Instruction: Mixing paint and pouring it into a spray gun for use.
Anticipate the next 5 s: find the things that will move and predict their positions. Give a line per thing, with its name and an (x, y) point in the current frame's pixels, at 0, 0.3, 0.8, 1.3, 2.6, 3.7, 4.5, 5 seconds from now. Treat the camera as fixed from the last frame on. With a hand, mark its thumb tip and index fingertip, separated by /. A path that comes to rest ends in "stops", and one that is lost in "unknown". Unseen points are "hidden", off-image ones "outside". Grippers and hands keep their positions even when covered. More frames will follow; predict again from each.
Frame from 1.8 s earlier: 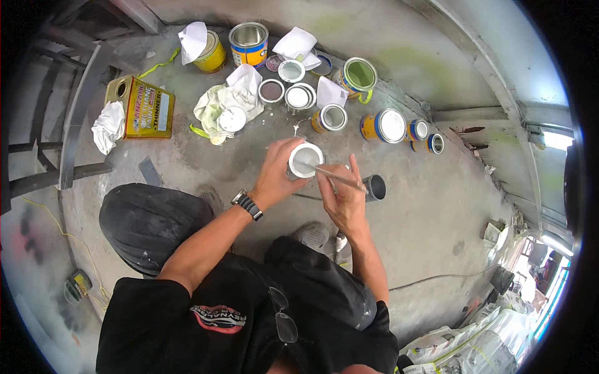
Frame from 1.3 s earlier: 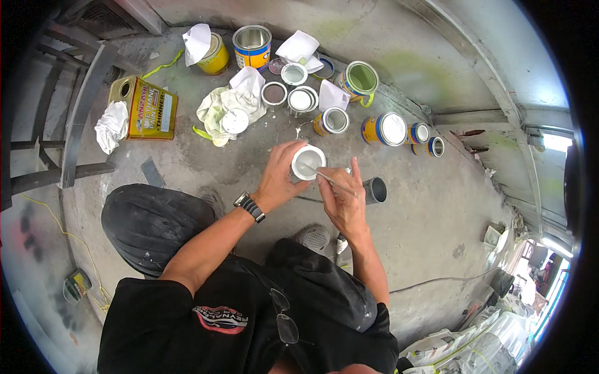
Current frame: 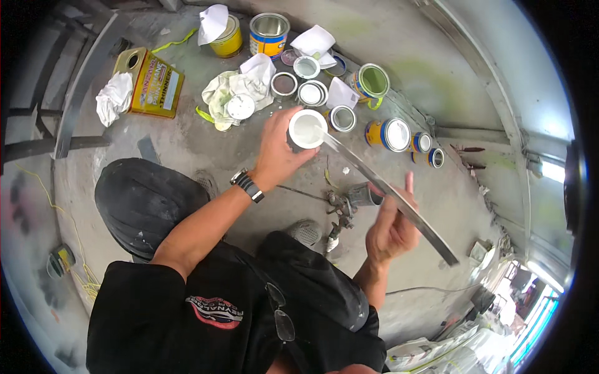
small metal can of white paint: (307, 130) (306, 130) (315, 139) (311, 134) (317, 148) (316, 145) (299, 127) (298, 129)
long metal stirring stick: (391, 192) (402, 197) (381, 187) (382, 188) (347, 184) (344, 178) (376, 163) (356, 159)
left hand: (313, 147)/(301, 106) (315, 146)/(300, 107) (313, 152)/(310, 112) (313, 151)/(307, 109) (310, 162)/(320, 125) (311, 157)/(315, 120) (307, 140)/(289, 109) (283, 138)/(267, 113)
right hand: (377, 190)/(376, 186) (414, 213)/(410, 200) (377, 186)/(379, 180) (368, 182)/(371, 176) (331, 173)/(333, 161) (332, 175)/(335, 165) (380, 170)/(373, 163) (352, 162)/(352, 154)

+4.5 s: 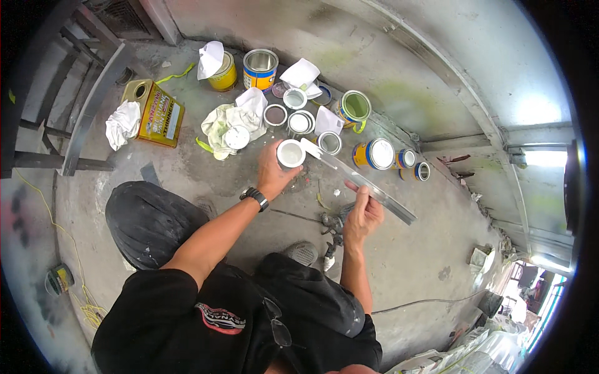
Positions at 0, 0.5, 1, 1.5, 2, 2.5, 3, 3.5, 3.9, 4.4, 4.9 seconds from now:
long metal stirring stick: (360, 181) (343, 180) (316, 194) (282, 218) (299, 203) (272, 174) (250, 165) (236, 143) (234, 141) (216, 116) (220, 157)
small round white can lid: (237, 138) (237, 138) (235, 117) (374, 148) (383, 153) stops
crumpled white rag: (123, 123) (123, 123) (123, 123) (123, 123) (123, 123) (123, 123) (123, 123) (123, 123) (129, 117) (158, 119) (210, 122)
left hand: (298, 166)/(281, 138) (276, 166)/(261, 143) (251, 125)/(232, 110) (368, 158)/(376, 138) (363, 157)/(379, 136) (223, 103)/(221, 102) (211, 123)/(209, 124) (189, 141)/(187, 138) (123, 122)/(117, 119) (144, 119)/(157, 106) (213, 128)/(219, 126)
right hand: (365, 186)/(358, 181) (340, 183)/(339, 176) (312, 197)/(311, 182) (295, 214)/(284, 194) (298, 227)/(295, 206) (290, 205)/(292, 178) (261, 202)/(262, 190) (242, 172)/(243, 163) (244, 173)/(244, 163) (227, 158)/(230, 147) (222, 169)/(225, 161)

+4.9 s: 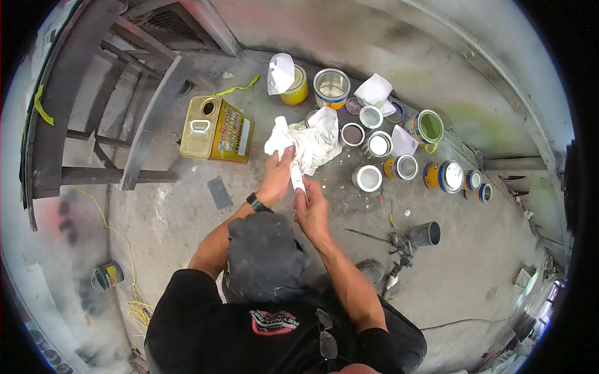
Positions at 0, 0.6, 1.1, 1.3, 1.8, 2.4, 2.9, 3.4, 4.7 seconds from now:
long metal stirring stick: (297, 177) (311, 189) (320, 175) (318, 183) stops
crumpled white rag: (285, 140) (255, 146) (275, 151) (262, 161) stops
gray spray gun with cup: (410, 242) (410, 242) (410, 242) (410, 242) (403, 242) (395, 249) (400, 234) (422, 200) (386, 153)
left hand: (289, 147)/(294, 144) (256, 141)/(259, 141) (270, 158)/(270, 148) (246, 227)/(270, 205) outside (355, 370)/(381, 334) (381, 271)/(384, 222) (378, 250)/(381, 254) (365, 237)/(368, 235)
right hand: (299, 189)/(302, 181) (324, 218)/(325, 209) (341, 197)/(341, 183) (401, 217)/(405, 207) (387, 262)/(396, 262) (382, 259)/(390, 252) (385, 260)/(387, 249) (412, 234)/(385, 228) (376, 181)/(354, 188)

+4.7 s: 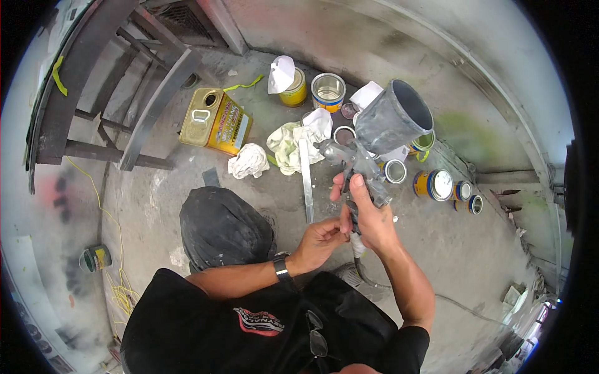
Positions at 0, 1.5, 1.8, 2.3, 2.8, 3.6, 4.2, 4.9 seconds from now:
gray spray gun with cup: (370, 150) (354, 150) (346, 150) (352, 151) (353, 145) (359, 149) (350, 188) (333, 182)
left hand: (347, 234)/(350, 231) (339, 231)/(345, 221) (340, 230)/(346, 223) (340, 232)/(344, 224) (344, 229)/(351, 217) (349, 238)/(352, 227) (311, 289)/(316, 266) outside
right hand: (357, 173)/(338, 181) (329, 180)/(326, 182) (322, 187)/(324, 180) (333, 180)/(326, 181) (336, 169)/(330, 175) (341, 172)/(336, 182) (321, 211)/(328, 209) (311, 211)/(318, 198)

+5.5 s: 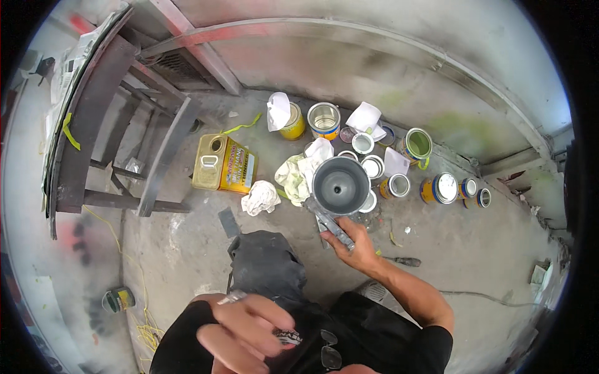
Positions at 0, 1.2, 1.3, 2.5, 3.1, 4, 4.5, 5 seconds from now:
gray spray gun with cup: (336, 201) (298, 221) (295, 218) (314, 204) (318, 227) (312, 216) (326, 234) (313, 233)
white paper cone strainer: (278, 110) (280, 110) (278, 108) (295, 154) (316, 205) (315, 178) (319, 195) (303, 196)
left hand: outside (279, 128)/(279, 90) (276, 128)/(278, 94) (276, 144)/(292, 138) (308, 191)/(298, 160) (314, 212)/(318, 197) (299, 231)/(292, 165) (322, 215)/(307, 164)
right hand: (322, 236)/(330, 222) (303, 247)/(310, 231) (302, 246)/(309, 228) (310, 238)/(319, 222) (315, 240)/(322, 226) (308, 239)/(313, 221) (317, 236)/(324, 219) (311, 249)/(317, 225)

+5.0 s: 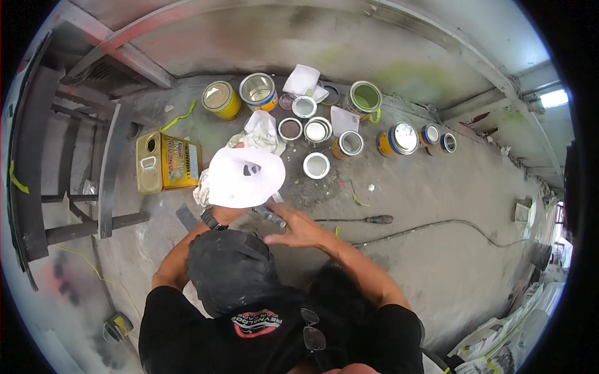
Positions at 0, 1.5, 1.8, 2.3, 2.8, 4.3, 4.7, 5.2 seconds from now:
small metal can of white paint: (316, 166) (308, 163) (299, 158) (297, 152) (296, 155) hidden hidden hidden
gray spray gun with cup: (266, 213) (279, 215) (279, 217) (278, 217) (280, 217) (324, 201) (324, 213) (328, 211)
white paper cone strainer: (245, 177) (282, 171) (283, 173) (286, 170) (286, 169) (334, 141) (327, 159) (341, 166)
left hand: (269, 193)/(241, 142) (290, 192)/(272, 146) (292, 192)/(275, 147) (293, 191)/(276, 146) (295, 194)/(276, 144) (332, 188)/(331, 161) (322, 199)/(294, 122) (303, 180)/(315, 167)
right hand: (268, 230)/(269, 203) (336, 182)/(328, 133) (331, 174)/(305, 136) (325, 163)/(296, 136) (325, 172)/(319, 127) (308, 218)/(309, 189) (315, 222)/(316, 210) (324, 220)/(329, 209)

